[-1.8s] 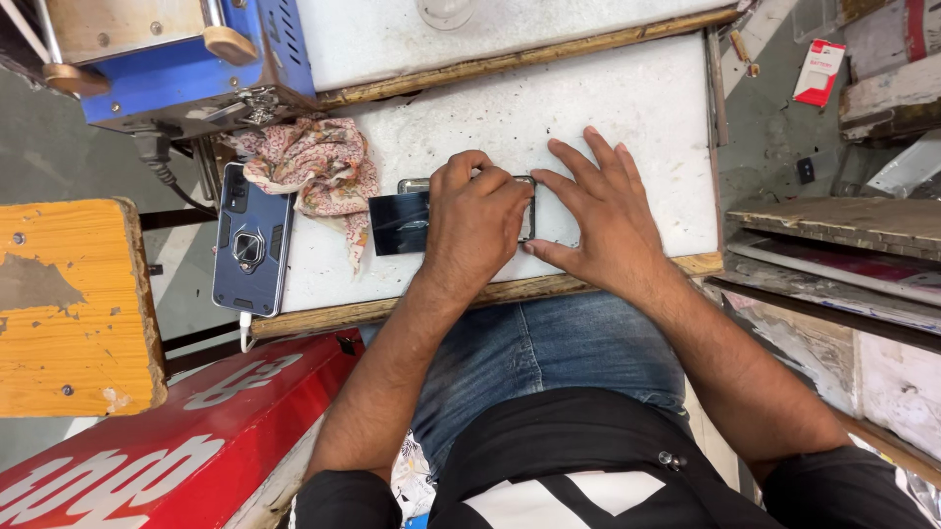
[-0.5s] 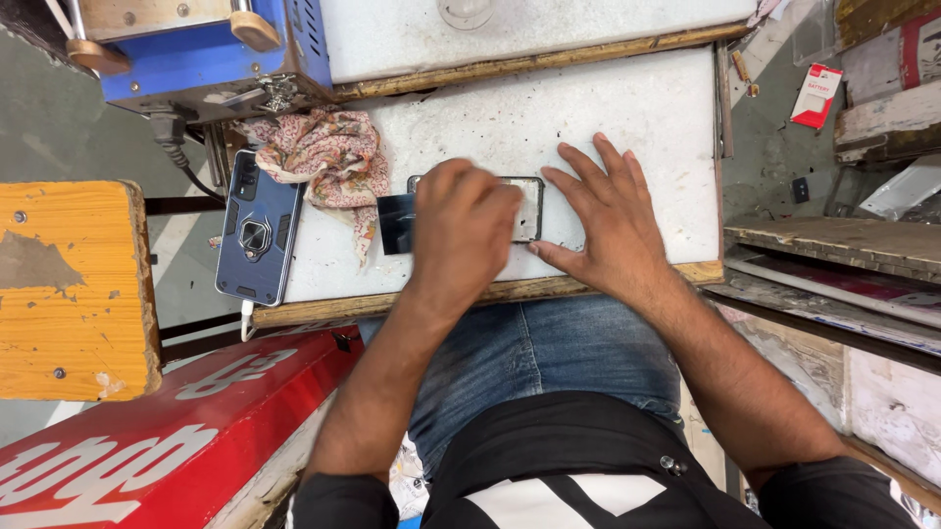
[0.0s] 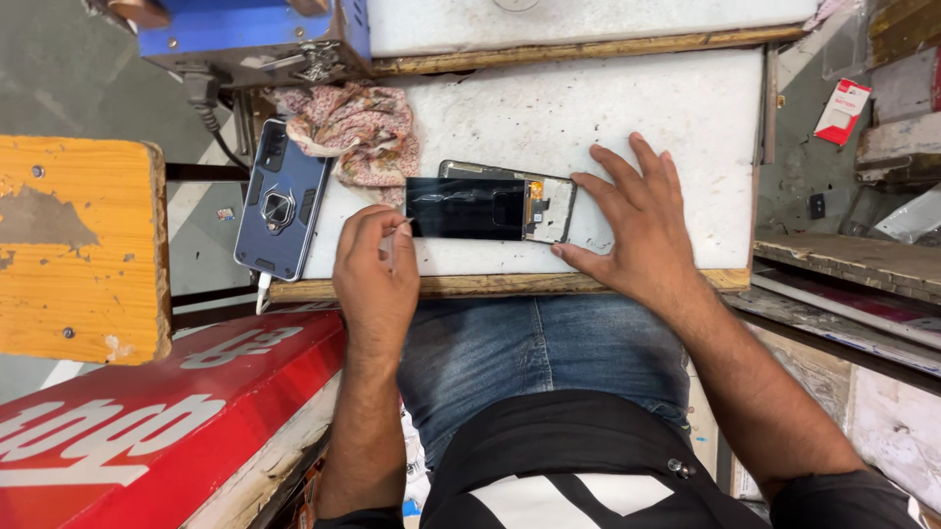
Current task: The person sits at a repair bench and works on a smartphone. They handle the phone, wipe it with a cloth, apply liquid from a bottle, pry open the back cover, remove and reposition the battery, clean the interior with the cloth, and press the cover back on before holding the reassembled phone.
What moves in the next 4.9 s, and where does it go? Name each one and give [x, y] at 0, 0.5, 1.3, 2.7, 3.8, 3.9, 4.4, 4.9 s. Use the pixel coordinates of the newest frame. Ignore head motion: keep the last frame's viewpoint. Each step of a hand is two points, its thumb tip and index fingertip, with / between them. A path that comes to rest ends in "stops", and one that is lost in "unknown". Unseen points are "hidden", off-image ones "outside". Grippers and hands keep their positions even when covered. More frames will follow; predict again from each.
black display panel with silver back: [465, 209] [470, 205] [638, 224] [645, 219] [644, 218] [634, 214] [530, 157] [539, 148]
left hand: [406, 226]/[400, 216] [404, 223]/[403, 214] [440, 169]/[439, 158] [459, 177]/[455, 169] [420, 165]/[403, 149] [516, 230]/[504, 203] [507, 185]/[502, 181] [376, 162]/[351, 135]
right hand: [559, 251]/[578, 177] [518, 264]/[517, 182] [608, 246]/[690, 140] [644, 220]/[715, 150] [602, 249]/[660, 149] [599, 240]/[644, 159] [550, 172]/[542, 144] [560, 165]/[552, 145]

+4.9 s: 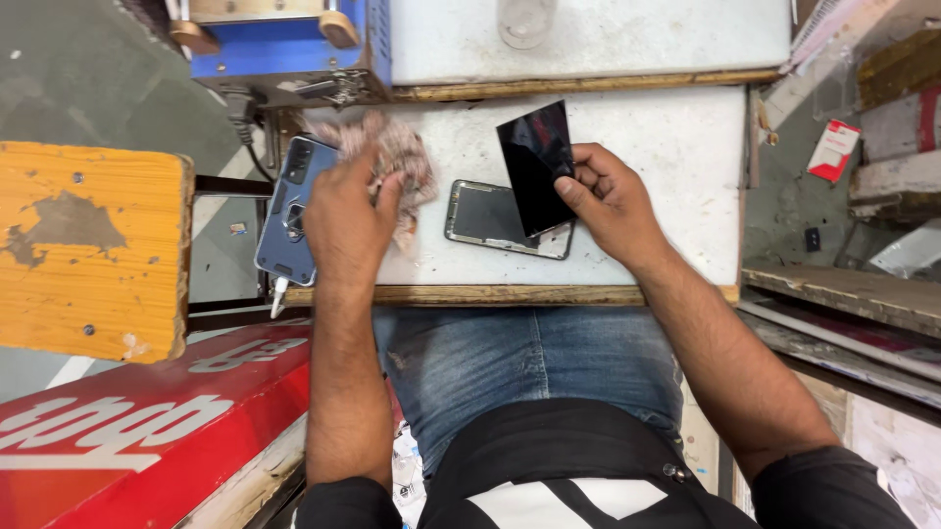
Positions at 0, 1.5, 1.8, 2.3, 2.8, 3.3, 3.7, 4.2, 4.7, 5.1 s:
smartphone body with exposed frame: [509, 219] [509, 219] [509, 219] [509, 219] [509, 219] [509, 219] [513, 226] [514, 226] [531, 236] [543, 281]
black display panel with silver back: [540, 168] [533, 182] [532, 227] [519, 234] [510, 187] [491, 217] [507, 229] [512, 227] [527, 238] [539, 285]
pink patterned cloth: [385, 157] [368, 113] [492, 177] [515, 210] [351, 192] [348, 232] stops
left hand: [393, 175]/[372, 150] [365, 124]/[360, 107] [454, 219]/[474, 189] [494, 226]/[500, 205] [352, 210]/[338, 180] [474, 257]/[502, 192] [507, 267]/[524, 208] [518, 269]/[526, 213] [537, 276]/[516, 226] [557, 329]/[543, 285]
right hand: [558, 183]/[551, 165] [553, 198]/[548, 185] [530, 224]/[529, 204] [525, 234]/[525, 215] [545, 203]/[533, 185] [540, 204]/[523, 188] [581, 165]/[565, 145] [626, 152]/[616, 141] [606, 210]/[562, 201] [613, 270]/[575, 284]

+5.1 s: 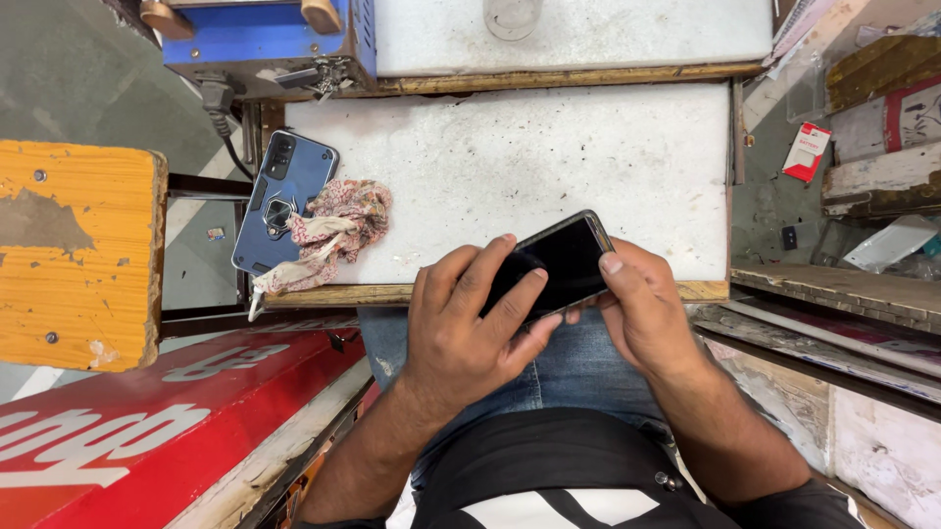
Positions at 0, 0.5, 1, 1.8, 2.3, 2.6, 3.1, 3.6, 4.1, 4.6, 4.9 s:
smartphone body with exposed frame: [535, 275] [551, 303] [559, 329] [562, 324] [562, 319] [561, 321] [557, 307] [512, 251] [488, 210] [481, 190] [481, 188]
black display panel with silver back: [534, 275] [547, 304] [552, 332] [551, 325] [551, 318] [549, 320] [546, 306] [511, 257] [481, 213] [476, 191] [474, 191]
left hand: [553, 320]/[539, 273] [532, 349]/[496, 283] [486, 335]/[506, 305] [489, 332]/[507, 300] [491, 322]/[509, 294] [491, 327]/[507, 296] [486, 303]/[489, 266] [476, 248]/[457, 172] [471, 178]/[434, 131] [462, 154]/[428, 120] [467, 158]/[429, 124]
right hand: [609, 258]/[570, 274] [606, 296]/[583, 292] [616, 314]/[596, 249] [614, 307]/[592, 248] [610, 301]/[590, 242] [609, 299]/[586, 243] [604, 295]/[587, 239] [525, 318]/[519, 254] [525, 241]/[513, 201] [540, 225]/[527, 199] [539, 227]/[529, 198]

